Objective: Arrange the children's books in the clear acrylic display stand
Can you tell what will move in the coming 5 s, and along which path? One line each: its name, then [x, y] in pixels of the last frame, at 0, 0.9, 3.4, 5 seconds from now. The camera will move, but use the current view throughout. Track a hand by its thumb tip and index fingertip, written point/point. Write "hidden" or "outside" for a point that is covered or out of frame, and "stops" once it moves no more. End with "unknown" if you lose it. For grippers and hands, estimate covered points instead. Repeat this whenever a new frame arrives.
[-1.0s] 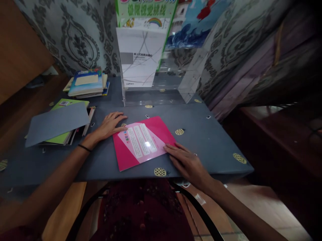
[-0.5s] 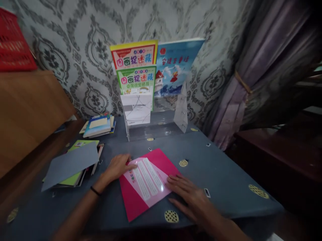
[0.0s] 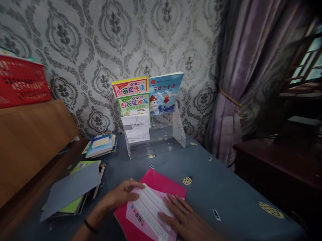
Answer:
pink children's puzzle book: [150, 209] [146, 190] [141, 182] [143, 149]
left hand: [140, 197]/[143, 187] [128, 173]/[128, 173] [128, 168]/[125, 170] [129, 165]/[130, 163]
right hand: outside/[158, 214] [153, 170]/[150, 174] [155, 169]/[149, 173] [151, 166]/[151, 164]

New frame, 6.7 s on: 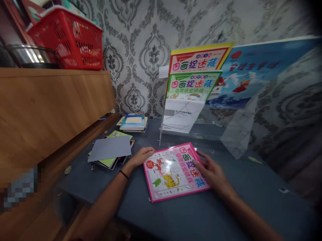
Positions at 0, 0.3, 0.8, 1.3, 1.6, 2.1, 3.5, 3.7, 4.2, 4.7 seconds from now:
pink children's puzzle book: [175, 171] [176, 166] [175, 153] [180, 112] [187, 94] [190, 100] [183, 114] [186, 110] [183, 113] [183, 113]
left hand: [157, 152]/[154, 157] [156, 148]/[154, 153] [156, 143]/[156, 145] [162, 120]/[161, 122] [167, 108]/[166, 108] [170, 112]/[169, 114] [170, 109]/[168, 112] [171, 106]/[169, 109] [169, 109]/[166, 112] [167, 107]/[166, 112]
right hand: [191, 160]/[192, 153] [198, 156]/[197, 157] [184, 164]/[177, 162] [190, 122]/[188, 118] [196, 106]/[195, 103] [199, 111]/[198, 108] [195, 119]/[192, 118] [196, 116]/[194, 115] [194, 121]/[191, 120] [195, 120]/[192, 121]

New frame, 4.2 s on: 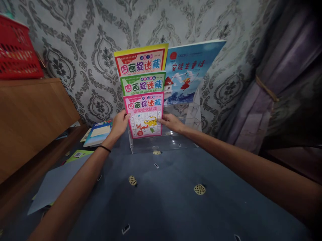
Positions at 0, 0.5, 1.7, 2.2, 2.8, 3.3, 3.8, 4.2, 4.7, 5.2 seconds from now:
left hand: [129, 114]/[127, 118] [128, 113]/[128, 117] [126, 111]/[127, 115] [126, 108]/[126, 111] [116, 69]/[116, 72] [127, 62]/[129, 69] [126, 57]/[128, 68] [125, 57]/[129, 69] [121, 52]/[128, 67] [106, 73]/[110, 82]
right hand: [156, 121]/[154, 120] [157, 120]/[155, 122] [161, 115]/[161, 117] [163, 113]/[162, 115] [178, 83]/[174, 86] [160, 46]/[162, 50] [158, 41]/[158, 47] [156, 48]/[157, 51] [156, 47]/[156, 45] [163, 97]/[154, 99]

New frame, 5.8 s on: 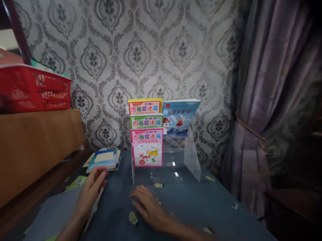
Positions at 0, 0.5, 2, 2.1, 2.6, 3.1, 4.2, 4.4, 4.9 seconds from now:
gray-blue notebook: [55, 214] [71, 204] [126, 213] [130, 220] [133, 229] [134, 226] stops
left hand: [108, 168]/[107, 168] [59, 207]/[58, 196] [117, 187]/[117, 195] [119, 195]/[118, 198] [116, 215]/[118, 199] [117, 217]/[120, 201] [118, 214]/[120, 202] [118, 214]/[120, 201] [113, 212]/[117, 205]
right hand: [135, 201]/[131, 198] [131, 217]/[128, 221] [140, 201]/[139, 205] [140, 203]/[145, 210] [123, 222]/[114, 215] [127, 203]/[125, 191] outside outside outside

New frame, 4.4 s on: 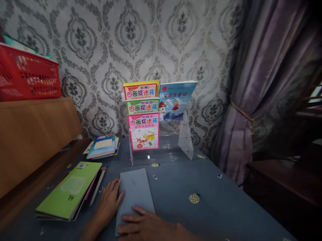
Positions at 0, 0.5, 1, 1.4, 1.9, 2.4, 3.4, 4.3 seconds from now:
gray-blue notebook: [135, 197] [135, 197] [133, 197] [135, 194] [138, 184] [140, 184] [141, 195] [142, 201]
left hand: [120, 191]/[121, 181] [116, 189]/[119, 184] [125, 189]/[124, 188] [127, 188]/[128, 188] [129, 181]/[130, 180] [130, 180]/[131, 178] [127, 186]/[132, 185] [128, 190]/[130, 177]
right hand: outside [141, 231]/[132, 218] [141, 230]/[135, 210] [147, 207]/[145, 185] [149, 188]/[148, 189] [152, 184]/[149, 188] [152, 183]/[146, 181] [135, 186]/[130, 176]

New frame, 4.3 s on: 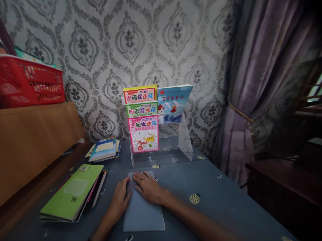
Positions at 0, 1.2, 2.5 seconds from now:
left hand: [129, 192]/[131, 179] [129, 191]/[134, 184] [127, 194]/[132, 186]
right hand: [135, 187]/[131, 178] [146, 203]/[144, 186] [150, 214]/[146, 196]

